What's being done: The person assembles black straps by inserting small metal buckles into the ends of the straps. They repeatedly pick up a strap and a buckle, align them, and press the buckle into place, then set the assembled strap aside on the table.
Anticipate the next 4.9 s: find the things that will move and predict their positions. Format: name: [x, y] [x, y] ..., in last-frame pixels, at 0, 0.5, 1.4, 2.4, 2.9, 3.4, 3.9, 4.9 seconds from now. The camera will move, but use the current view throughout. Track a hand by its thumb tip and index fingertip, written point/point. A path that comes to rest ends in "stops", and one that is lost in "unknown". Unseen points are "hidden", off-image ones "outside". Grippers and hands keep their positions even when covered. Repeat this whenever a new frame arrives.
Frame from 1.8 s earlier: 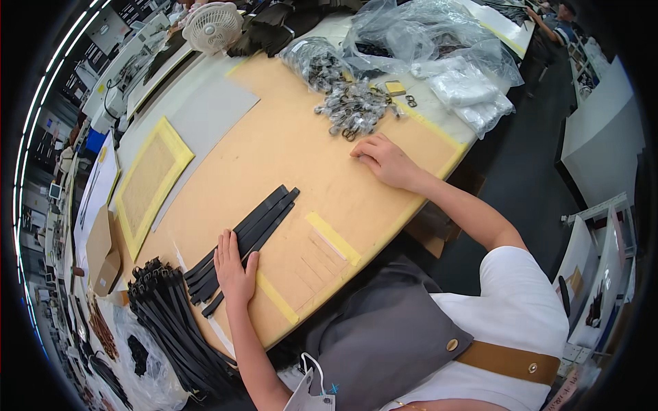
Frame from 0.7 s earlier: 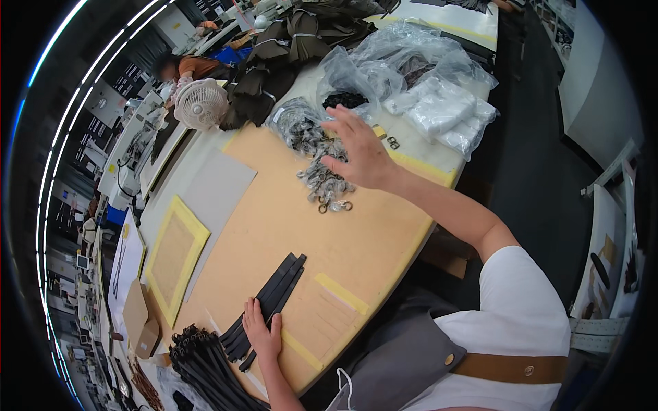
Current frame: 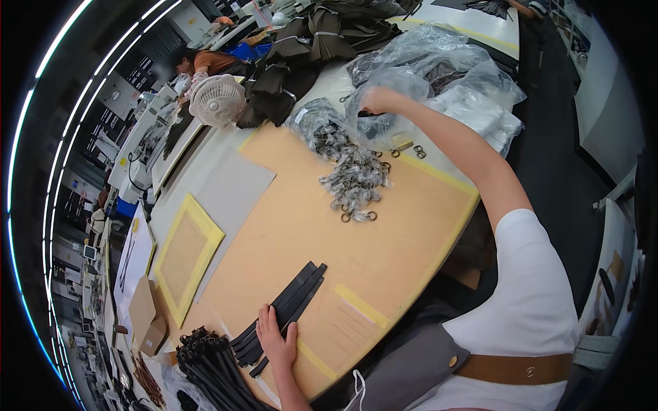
handful of black loops: hidden hidden hidden hidden [374, 102] [408, 158] [346, 223] [329, 236]
clear plastic bag of black loops: [378, 111] [374, 115] [384, 114] [375, 118] [375, 117] [364, 125] stops
right hand: [365, 118]/[363, 114] [350, 122]/[353, 104] [374, 128]/[360, 104] [361, 119]/[354, 106] [372, 111]/[373, 105] [396, 172]/[397, 168] [342, 227]/[342, 221] [335, 237]/[331, 232]

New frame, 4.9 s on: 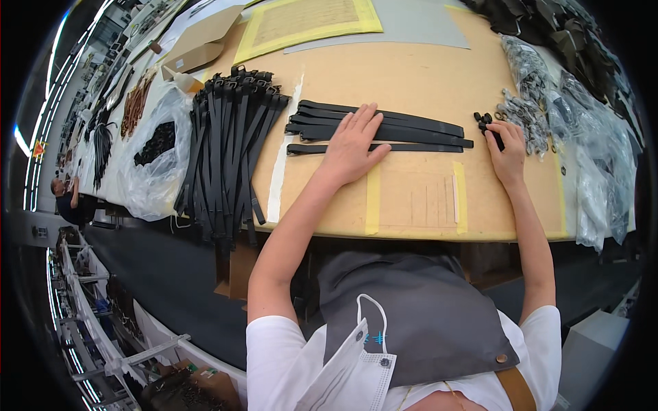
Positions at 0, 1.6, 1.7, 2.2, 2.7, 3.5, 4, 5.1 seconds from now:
black strap: [377, 148] [368, 149] [359, 150] [359, 151] [366, 150] [366, 157] [366, 158] [358, 154]
metal swivel clasp: hidden hidden hidden hidden hidden hidden [516, 111] [436, 146]
small black keeper loop: hidden [475, 109] [456, 126] [445, 137] [448, 147] [430, 151] [418, 154] hidden
handful of black loops: [486, 126] [494, 138] stops
left hand: [385, 146]/[376, 116] [433, 150]/[434, 136] [427, 142]/[425, 127] [427, 145]/[425, 132] [429, 152]/[430, 140] [432, 160]/[433, 148] [425, 159]/[432, 146] [427, 148]/[426, 136]
right hand: [488, 132]/[491, 126] [471, 114]/[472, 106] [459, 128]/[456, 121] [452, 146]/[448, 136] [453, 147]/[449, 132] [493, 109]/[494, 108] [517, 117]/[518, 110] [441, 150]/[437, 133]

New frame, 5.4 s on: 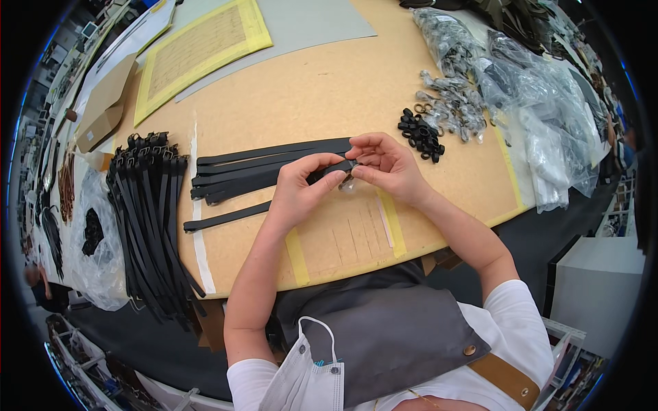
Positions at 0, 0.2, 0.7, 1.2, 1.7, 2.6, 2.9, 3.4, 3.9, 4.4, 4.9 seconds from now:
metal swivel clasp: [349, 179] [357, 175] [367, 186] [364, 172] [353, 171] [352, 188] [352, 194] [357, 189] hidden hidden hidden
small black keeper loop: hidden hidden hidden [321, 183] hidden hidden hidden [323, 193] [325, 196] stops
left hand: [342, 176]/[340, 163] [342, 179]/[341, 166] [344, 189]/[344, 175] [343, 184]/[336, 173] [343, 183]/[339, 168] [347, 198]/[350, 188] [344, 200]/[339, 189] [346, 197]/[343, 186] [346, 199]/[349, 187] [345, 202]/[340, 190] [346, 202]/[342, 193]
right hand: [357, 174]/[352, 144] [364, 169]/[361, 142] [367, 172]/[364, 161] [364, 173]/[358, 153] [364, 171]/[354, 148] [355, 192]/[356, 195] [355, 191]/[357, 195] [365, 185]/[354, 188] [350, 197]/[348, 197] [356, 192]/[362, 197] [356, 192]/[361, 198]

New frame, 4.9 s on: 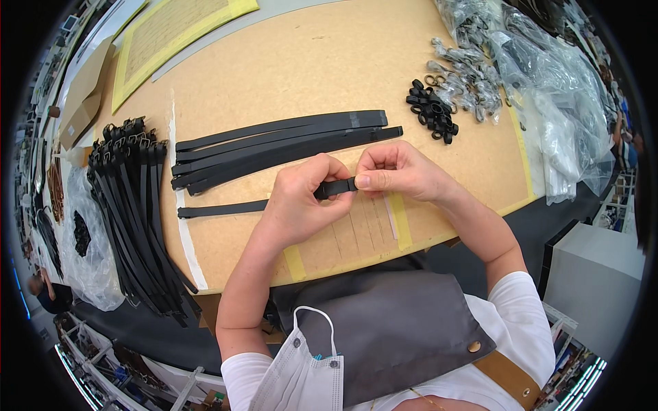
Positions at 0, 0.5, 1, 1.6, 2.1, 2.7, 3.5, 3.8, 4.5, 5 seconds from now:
black strap: [264, 206] [264, 207] [264, 209] [268, 205] [272, 201] [270, 208] [292, 191] [273, 99] [271, 92] [271, 92]
black strap: [292, 154] [292, 154] [292, 154] [292, 154] [292, 154] [292, 154] [292, 154] [292, 154] [289, 205] [303, 231]
small black keeper loop: [323, 190] [324, 192] hidden hidden hidden [335, 207] [292, 126] [278, 98] [277, 90] [277, 90]
left hand: [346, 191]/[341, 181] [347, 191]/[341, 184] [347, 194]/[343, 180] [350, 193]/[347, 179] [352, 198]/[351, 184] [355, 215]/[355, 186] [323, 196]/[320, 169] [249, 114]/[249, 104] unknown
right hand: [358, 181]/[363, 187] [358, 184]/[365, 187] [356, 185]/[363, 189] [357, 187]/[365, 190] [357, 194]/[362, 199] [362, 210]/[370, 212] [366, 177]/[390, 186] [356, 82]/[377, 97] [386, 203]/[388, 197] [430, 129]/[428, 119]

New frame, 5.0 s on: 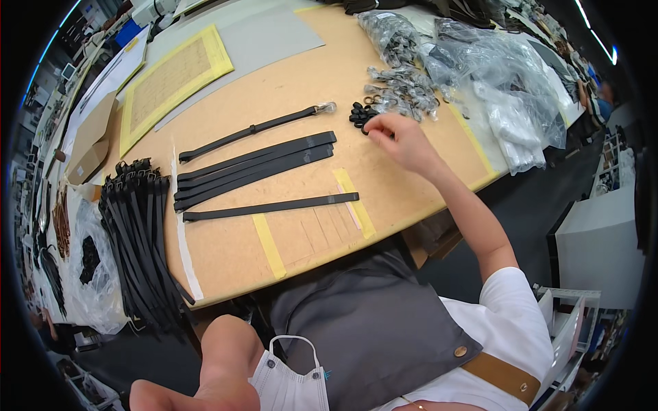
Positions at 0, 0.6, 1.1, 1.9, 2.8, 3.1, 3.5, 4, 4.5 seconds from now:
black strap: [271, 208] [271, 208] [271, 209] [251, 196] [257, 197] [252, 198] [246, 194] stops
metal swivel clasp: hidden hidden hidden hidden [374, 72] [375, 77] [340, 101] [321, 121] [307, 152]
small black keeper loop: hidden hidden [357, 117] [348, 157] [317, 167] [305, 170] [298, 170] [289, 170] [280, 170]
right hand: [372, 136]/[371, 130] [356, 117]/[355, 117] [359, 121]/[355, 116] [347, 163]/[345, 152] [355, 107]/[355, 103] [384, 89]/[380, 81] [348, 105]/[341, 101] [334, 127]/[324, 125] [323, 149]/[314, 148]

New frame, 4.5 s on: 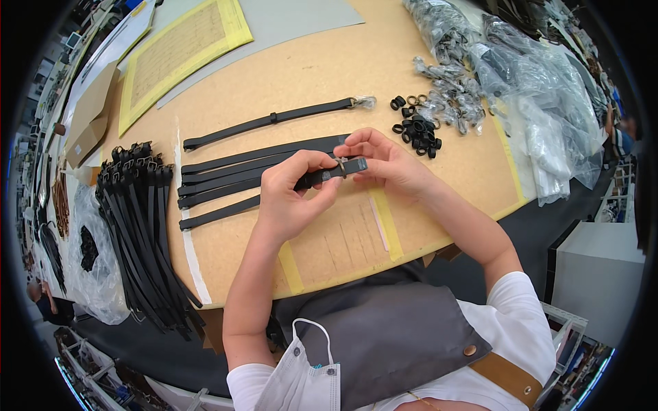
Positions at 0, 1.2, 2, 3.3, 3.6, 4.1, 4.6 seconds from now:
black strap: [258, 200] [270, 210] [275, 212] [276, 214] [276, 215] [266, 214] [281, 156]
small black keeper loop: [306, 181] hidden hidden hidden [331, 205] [324, 205] [320, 168]
left hand: [334, 179]/[328, 165] [345, 202]/[340, 190] [346, 204]/[342, 193] [343, 205]/[353, 180] [336, 210]/[350, 184] [333, 211]/[343, 181] [239, 171]/[232, 159]
right hand: [359, 158]/[347, 153] [356, 194]/[357, 198] [355, 199]/[361, 203] [356, 201]/[360, 205] [354, 202]/[355, 203] [356, 207]/[353, 212] [357, 148]/[374, 155]

